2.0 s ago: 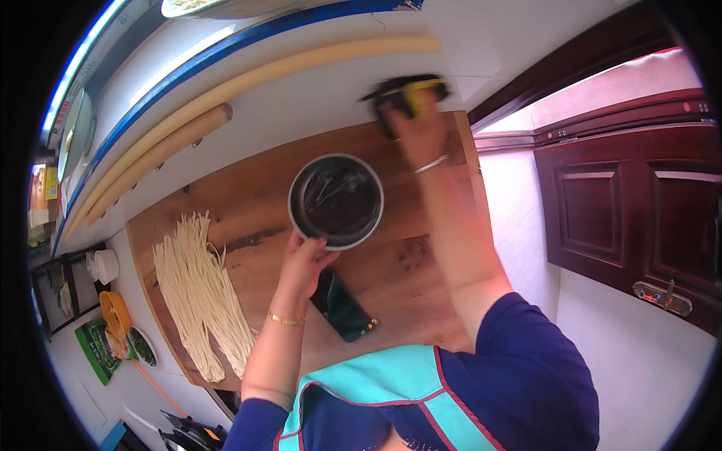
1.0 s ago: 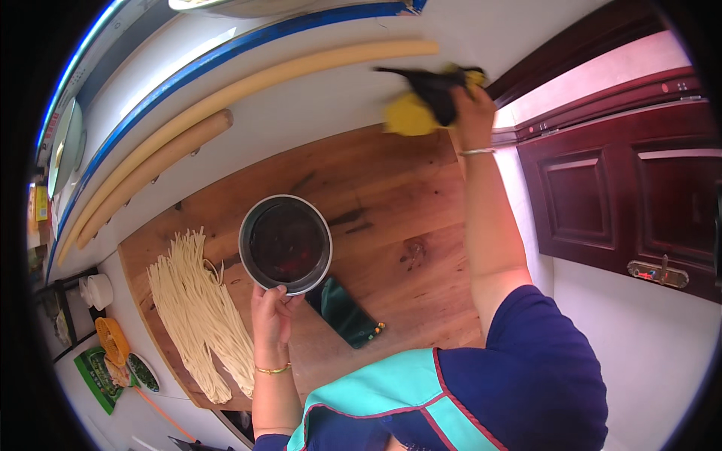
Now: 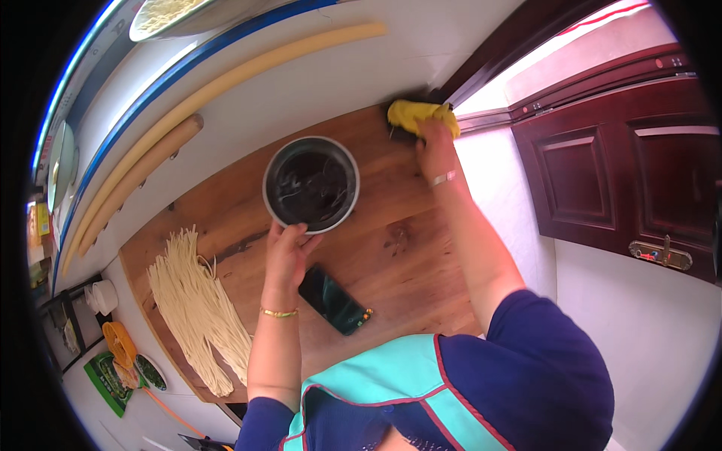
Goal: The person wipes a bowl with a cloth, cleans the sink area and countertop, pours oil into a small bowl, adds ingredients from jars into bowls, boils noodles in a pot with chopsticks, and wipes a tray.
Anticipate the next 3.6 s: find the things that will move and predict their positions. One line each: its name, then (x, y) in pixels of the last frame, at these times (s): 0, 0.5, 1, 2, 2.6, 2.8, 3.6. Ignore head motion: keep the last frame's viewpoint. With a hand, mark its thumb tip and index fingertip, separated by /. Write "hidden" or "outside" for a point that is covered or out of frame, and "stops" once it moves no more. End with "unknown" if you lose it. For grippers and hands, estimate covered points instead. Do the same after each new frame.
small metal bowl of dark liquid: (311, 185) (373, 141) (384, 129) stops
yellow and black cloth: (422, 117) (376, 233) (362, 212) (232, 169) (284, 338) (298, 398) (251, 447)
left hand: (299, 226)/(294, 207) (360, 174)/(356, 158) (309, 209)/(299, 190) (221, 353)/(218, 336) (271, 352)/(269, 328) (297, 404)/(297, 385) (239, 435)/(238, 419)
right hand: (421, 141)/(418, 123) (388, 261)/(376, 248) (379, 228)/(371, 209) (253, 160)/(250, 146) (292, 342)/(284, 328) (311, 408)/(304, 392) (256, 446)/(242, 430)

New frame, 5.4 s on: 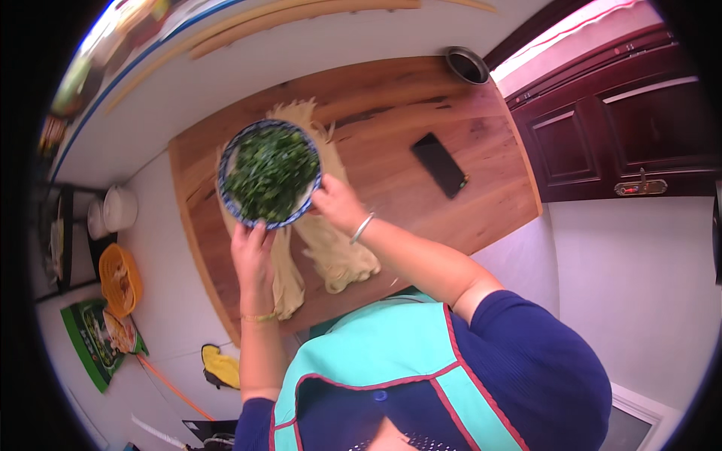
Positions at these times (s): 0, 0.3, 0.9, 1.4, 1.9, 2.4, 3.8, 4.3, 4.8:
blue-patterned plate of chopped greens: (270, 174) (406, 92) (417, 82) stops
left hand: (260, 224)/(253, 206) (378, 119)/(377, 111) (392, 145)/(381, 142) (423, 183)/(410, 169) (390, 304)/(393, 277) (446, 348)/(444, 328) (430, 201)/(415, 187) (458, 385)/(456, 385) outside
right hand: (309, 191)/(303, 190) (420, 113)/(413, 114) (444, 146)/(439, 141) (447, 162)/(444, 146) (396, 315)/(384, 312) (451, 360)/(435, 360) (456, 171)/(448, 160) (423, 416)/(427, 414) outside

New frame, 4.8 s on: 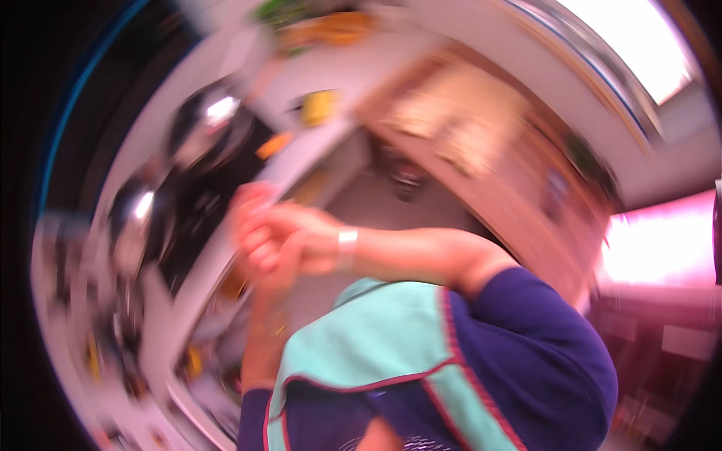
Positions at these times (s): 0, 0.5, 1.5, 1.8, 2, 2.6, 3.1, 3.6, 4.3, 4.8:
yellow and black cloth: (316, 108) (316, 108) (316, 108) (313, 109) (315, 120) (321, 246) (378, 280) (486, 297) (572, 266) (563, 269)
black smartphone: (555, 197) (555, 197) (555, 197) (555, 197) (555, 197) (555, 197) (555, 197) (555, 197) (555, 197) (578, 216)
round stove knob: hidden (170, 236) (193, 231) (192, 231) (192, 232) (186, 224) (190, 233) hidden hidden hidden
left hand: (294, 225)/(275, 207) (210, 278)/(224, 276) (195, 230)/(190, 232) (193, 233)/(187, 238) (193, 236)/(187, 241) (194, 225)/(187, 226) (306, 300)/(306, 287) (475, 313)/(478, 303) (531, 210)/(526, 196) (567, 223)/(564, 210)
right hand: (252, 217)/(256, 231) (245, 285)/(241, 291) (340, 173)/(337, 172) (310, 119)/(310, 105) (311, 140)/(308, 128) (321, 242)/(321, 237) (382, 277)/(379, 270) (504, 303)/(491, 298) (572, 246)/(580, 236) (573, 234)/(578, 233)

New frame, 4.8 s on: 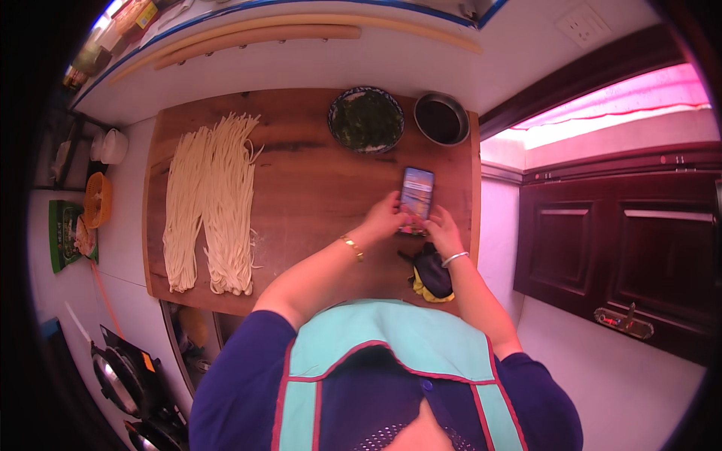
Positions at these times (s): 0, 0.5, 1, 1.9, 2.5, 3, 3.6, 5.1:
black smartphone: (415, 198) (432, 191) stops
white ceramic jar lid: (108, 144) (108, 144) (108, 144) (108, 144) (108, 144) (116, 153) (127, 187) (124, 186)
left hand: (406, 215)/(397, 193) (315, 249)/(309, 233) (220, 262)/(210, 253) (186, 252)/(174, 238) (118, 167)/(116, 161) (115, 153)/(115, 150) (130, 180)/(127, 175) (99, 144)/(97, 138)
right hand: (424, 223)/(434, 206) (428, 260)/(433, 240) (279, 261)/(286, 242) (217, 262)/(224, 244) (217, 274)/(222, 260) (203, 271)/(208, 260) (127, 151)/(133, 146) (104, 143)/(108, 141)

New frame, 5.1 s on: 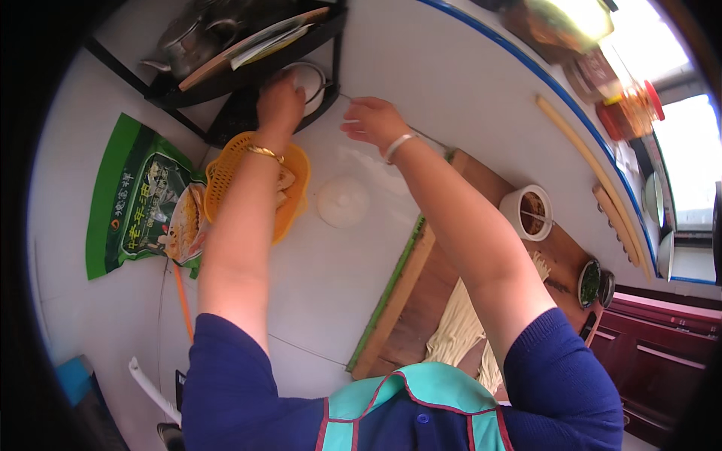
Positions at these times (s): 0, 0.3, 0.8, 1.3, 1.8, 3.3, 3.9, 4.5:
white ceramic jar of white seasoning: (305, 90) (305, 95) (309, 105) (483, 235) (565, 247) (555, 234) stops
white ceramic jar lid: (302, 82) (305, 83) (304, 80) (515, 235) (549, 273) (385, 213) stops
left hand: (304, 87)/(301, 72) (303, 78)/(298, 67) (301, 78)/(293, 78) (502, 228)/(499, 211) (540, 269)/(540, 257) (451, 367)/(455, 360) outside outside
right hand: (353, 108)/(349, 107) (312, 98)/(312, 102) (326, 93)/(320, 99) (502, 240)/(494, 242) (563, 255)/(556, 253) (473, 347)/(466, 334) (423, 421)/(419, 411) outside

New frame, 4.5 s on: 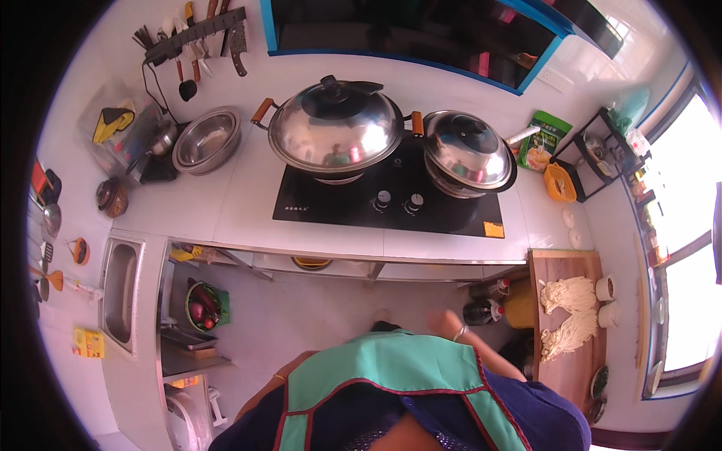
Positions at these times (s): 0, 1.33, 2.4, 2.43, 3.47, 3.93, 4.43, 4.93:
large steel wok lid with black handle: (335, 126) (195, 107) (187, 121) (187, 121) hidden hidden hidden hidden
left hand: (324, 357)/(326, 352) (192, 86)/(204, 80) (229, 206)/(244, 212) (235, 209)/(251, 215) (522, 371)/(520, 375) (558, 367)/(557, 368) (562, 305)/(559, 303) (545, 299)/(541, 296)
right hand: (429, 319)/(427, 312) (201, 93)/(204, 83) (225, 213)/(224, 213) (231, 218)/(230, 217) (518, 375)/(518, 363) (562, 372)/(556, 362) (564, 334)/(556, 330) (553, 300)/(544, 301)

